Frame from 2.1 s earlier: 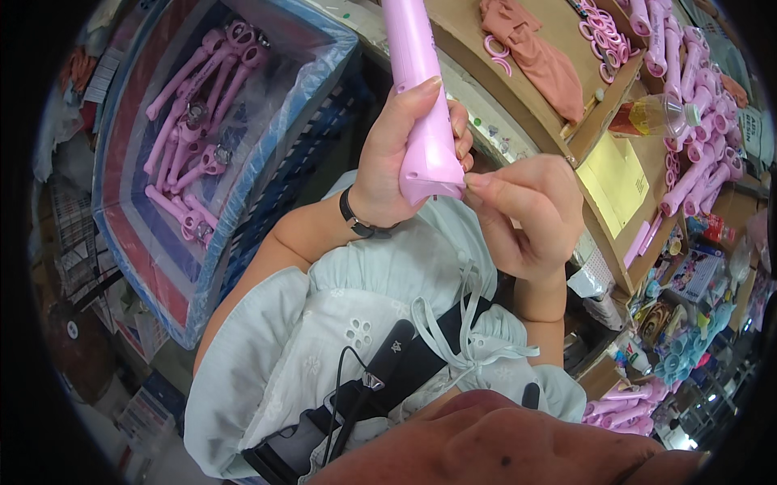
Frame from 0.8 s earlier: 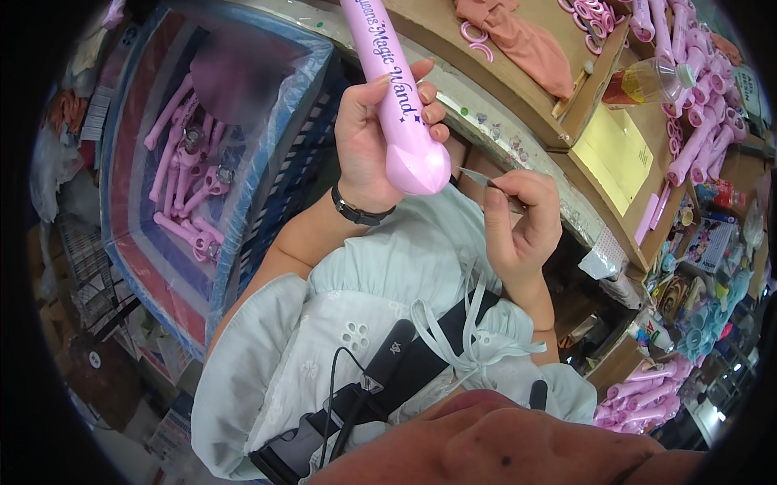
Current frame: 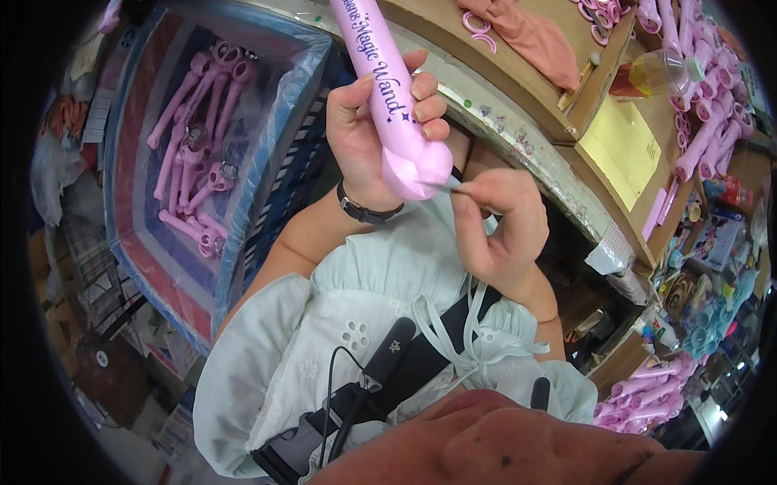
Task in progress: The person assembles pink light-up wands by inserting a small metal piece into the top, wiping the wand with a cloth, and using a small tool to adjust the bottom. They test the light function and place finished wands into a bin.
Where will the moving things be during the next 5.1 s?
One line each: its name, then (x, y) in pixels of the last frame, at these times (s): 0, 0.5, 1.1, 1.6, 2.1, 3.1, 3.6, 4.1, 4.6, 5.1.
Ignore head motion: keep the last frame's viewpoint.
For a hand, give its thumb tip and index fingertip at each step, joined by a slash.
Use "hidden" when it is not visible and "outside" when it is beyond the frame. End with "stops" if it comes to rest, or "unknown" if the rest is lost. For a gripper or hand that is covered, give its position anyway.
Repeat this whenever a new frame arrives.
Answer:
pink magic wand: (382, 75) (380, 74) (381, 69) (393, 61) (395, 53) (373, 5) (372, 20) (381, 34) (388, 45) (393, 32)
small blade with yellowish handle: (456, 189) (461, 175) (481, 161) (470, 179) (467, 189) (456, 181) (451, 177) (525, 156) (485, 155) (488, 149)
left hand: (354, 81)/(422, 53) (350, 79)/(419, 53) (370, 76)/(429, 59) (394, 74)/(438, 62) (399, 71)/(439, 63) (387, 58)/(423, 68) (347, 51)/(411, 42) (395, 60)/(432, 74) (393, 55)/(433, 70) (386, 41)/(436, 58)
right hand: (457, 192)/(473, 184) (457, 181)/(475, 175) (473, 172)/(489, 165) (471, 190)/(490, 181) (468, 196)/(483, 192) (425, 214)/(430, 212) (445, 217)/(453, 225) (523, 166)/(530, 159) (476, 162)/(500, 151) (455, 174)/(477, 160)

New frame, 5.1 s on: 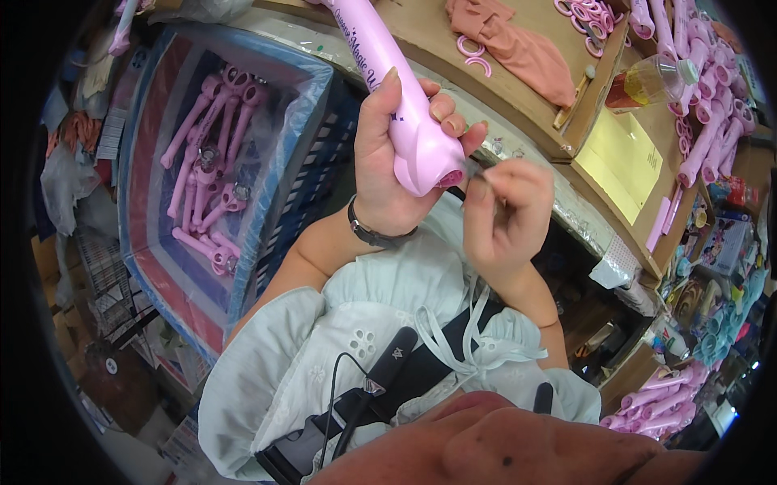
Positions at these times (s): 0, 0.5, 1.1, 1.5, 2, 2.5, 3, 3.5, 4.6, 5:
pink magic wand: (384, 67) (387, 67) (384, 65) (391, 74) (394, 83) (393, 84) (391, 85) (390, 86) (391, 75) (376, 49)
small blade with yellowish handle: (478, 173) (464, 186) (473, 176) (485, 190) (473, 197) (477, 192) (477, 192) (472, 197) (583, 124) (622, 163)
left hand: (377, 76)/(426, 89) (380, 76)/(424, 89) (377, 77)/(420, 89) (403, 93)/(436, 103) (407, 91)/(432, 105) (404, 91)/(432, 104) (402, 89)/(431, 103) (401, 91)/(431, 103) (400, 92)/(432, 110) (381, 95)/(430, 106)
right hand: (449, 198)/(468, 185) (457, 183)/(477, 172) (466, 183)/(485, 182) (477, 197)/(497, 195) (469, 207)/(492, 204) (469, 202)/(492, 199) (469, 200)/(493, 200) (463, 204)/(486, 201) (580, 136)/(584, 140) (455, 162)/(469, 119)

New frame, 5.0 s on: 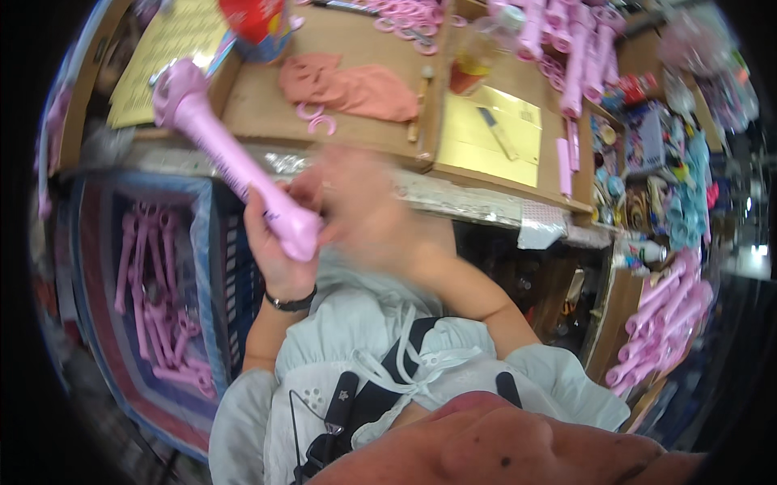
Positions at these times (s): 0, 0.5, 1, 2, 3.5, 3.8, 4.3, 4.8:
pink magic wand: (228, 158) (227, 157) (231, 156) (224, 150) (224, 152) (221, 154) (216, 157) (212, 192)
left hand: (248, 194)/(289, 184) (247, 196)/(277, 185) (251, 190)/(268, 180) (250, 187)/(273, 179) (246, 191)/(260, 179) (242, 191)/(259, 177) (220, 159)/(198, 148) (172, 182)/(193, 145)
right hand: (330, 221)/(321, 181) (513, 97)/(518, 86) (523, 107)/(527, 100) (520, 125)/(526, 100) (517, 125)/(520, 105) (518, 127)/(521, 111) (534, 97)/(524, 114) (568, 108)/(587, 91)

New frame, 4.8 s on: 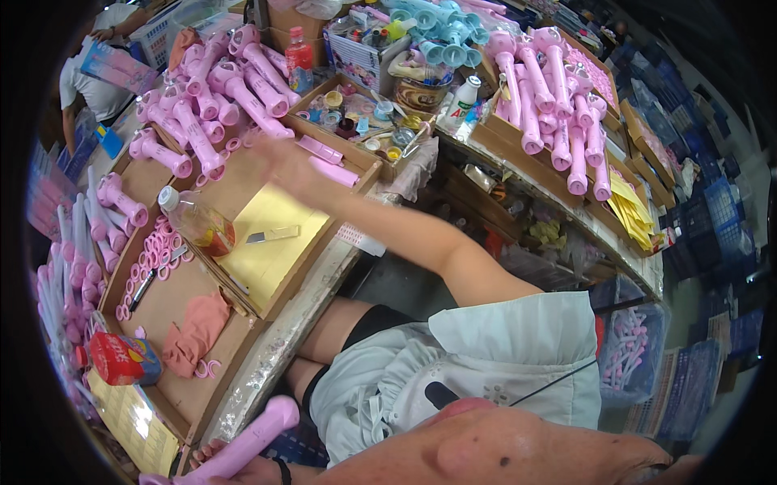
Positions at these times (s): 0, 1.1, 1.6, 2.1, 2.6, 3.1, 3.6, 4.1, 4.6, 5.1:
pink magic wand: (228, 461) (240, 386) (238, 395) (237, 398) (237, 399) (235, 414) (148, 344) (177, 383) (202, 356) (214, 378)
clear printed label sticker: hidden (286, 350) (255, 356) (253, 357) (253, 355) (250, 364) (195, 356) (234, 389) (267, 371) (280, 386)
left hand: (210, 478)/(192, 453) (233, 418)/(213, 396) (229, 424)/(228, 396) (228, 425)/(226, 398) (229, 424)/(226, 397) (233, 437)/(221, 411) (165, 388)/(146, 365) (192, 397)/(224, 390) (207, 368)/(190, 355) (173, 428)/(161, 368)
right hand: (252, 177)/(250, 141) (276, 327)/(272, 315) (258, 340)/(259, 333) (256, 341)/(256, 334) (258, 341)/(259, 335) (263, 323)/(254, 278) (249, 371)/(232, 343) (307, 411)/(284, 402) (303, 386)/(285, 366) (331, 386)/(310, 372)

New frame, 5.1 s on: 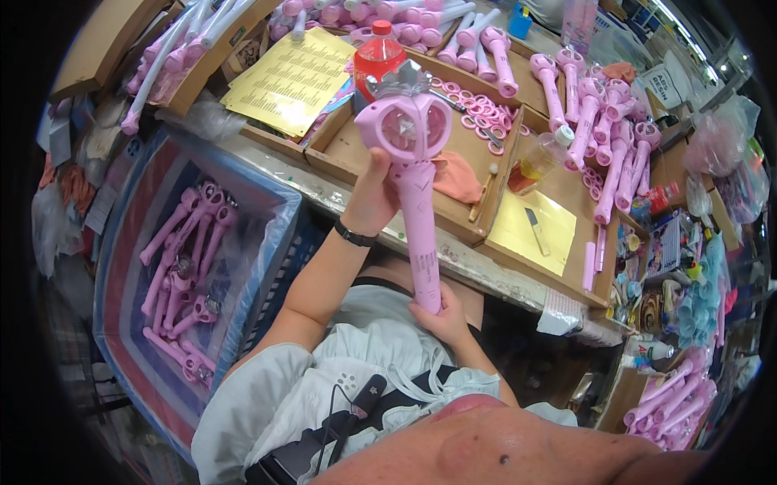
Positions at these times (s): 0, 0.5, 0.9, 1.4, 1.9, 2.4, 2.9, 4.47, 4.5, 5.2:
pink magic wand: (415, 194) (427, 211) (440, 208) (423, 198) (425, 205) (363, 200) (351, 203) (390, 200) (390, 200) (397, 200)
clear printed label sticker: (424, 266) (444, 260) (441, 263) (436, 266) (431, 269) (381, 262) (367, 263) (385, 268) (385, 268) hidden
left hand: (369, 147)/(421, 136) (406, 147)/(391, 120) (393, 145)/(392, 122) (410, 147)/(383, 122) (358, 163)/(379, 142) (301, 153)/(357, 131) (293, 152)/(342, 142) (355, 133)/(397, 133) (355, 134)/(396, 133) (388, 153)/(392, 130)
right hand: (411, 307)/(418, 285) (433, 322)/(420, 308) (421, 310)/(421, 282) (435, 288)/(452, 264) (417, 316)/(420, 283) (478, 240)/(472, 237) (512, 200)/(512, 196) (454, 204)/(451, 186) (455, 201)/(452, 184) (464, 200)/(461, 187)

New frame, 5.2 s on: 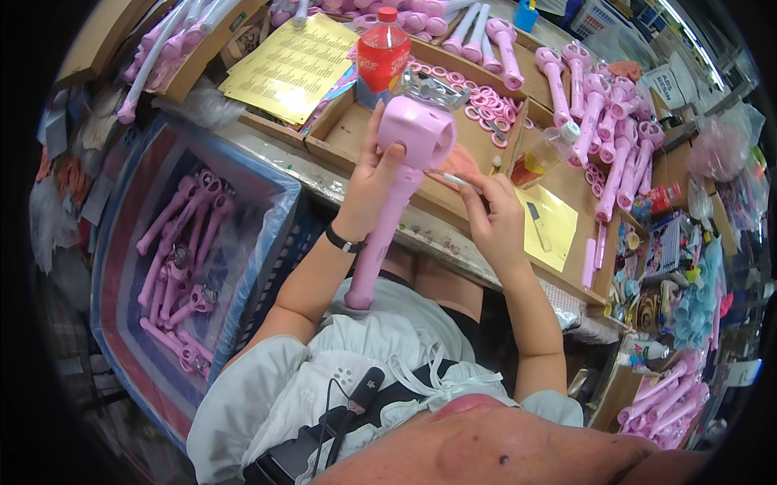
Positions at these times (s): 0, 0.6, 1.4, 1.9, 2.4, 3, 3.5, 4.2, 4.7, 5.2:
pink magic wand: (401, 192) (366, 209) (394, 174) (401, 179) (372, 197) (378, 197) (383, 192) (402, 182) (399, 178) (379, 165)
clear printed label sticker: hidden hidden hidden hidden (356, 266) (361, 265) hidden hidden hidden (400, 232)
small silver metal clipper: (453, 179) (432, 190) (429, 195) (428, 204) (418, 185) (419, 188) (431, 190) hidden hidden (433, 253)
left hand: (392, 143)/(396, 119) (379, 154)/(361, 105) (416, 199)/(367, 123) (423, 207)/(379, 127) (368, 148)/(394, 151) (393, 165)/(396, 142) (417, 185)/(388, 136) (432, 203)/(386, 150) (425, 200)/(378, 140) (389, 169)/(381, 142)
right hand: (468, 193)/(465, 180) (428, 189)/(430, 167) (431, 195)/(427, 199) (424, 219)/(424, 216) (429, 194)/(431, 184) (429, 202)/(435, 193) (431, 198)/(435, 191) (438, 201)/(439, 199) (440, 211)/(441, 221) (395, 266)/(422, 256)

